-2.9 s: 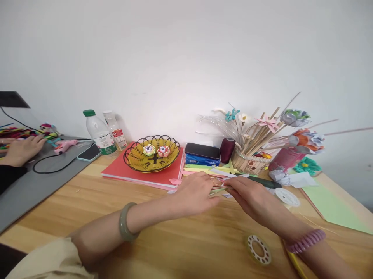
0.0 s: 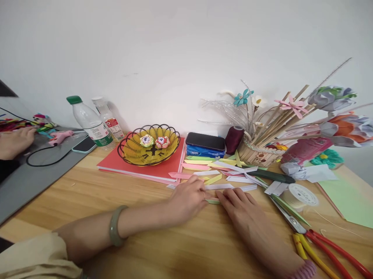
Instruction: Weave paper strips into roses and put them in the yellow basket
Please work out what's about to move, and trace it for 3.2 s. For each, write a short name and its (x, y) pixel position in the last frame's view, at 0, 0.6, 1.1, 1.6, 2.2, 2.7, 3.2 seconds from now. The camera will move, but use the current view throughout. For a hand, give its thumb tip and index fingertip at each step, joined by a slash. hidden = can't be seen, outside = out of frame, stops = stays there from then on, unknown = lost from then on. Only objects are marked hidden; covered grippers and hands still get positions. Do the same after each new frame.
bundle of folded colored paper strips: (213, 201) (213, 200) (208, 198) (207, 198) (215, 200) (220, 191) (231, 202)
left hand: (210, 203)/(212, 197) (208, 199)/(212, 198) (196, 200)/(200, 184) (197, 196)/(196, 197) (213, 201)/(210, 198) (216, 196)/(214, 193) (228, 208)/(223, 202)
right hand: (230, 205)/(217, 197) (222, 201)/(217, 202) (227, 201)/(219, 202) (228, 202)/(219, 203) (226, 201)/(219, 201) (253, 180)/(244, 176) (243, 200)/(236, 185)

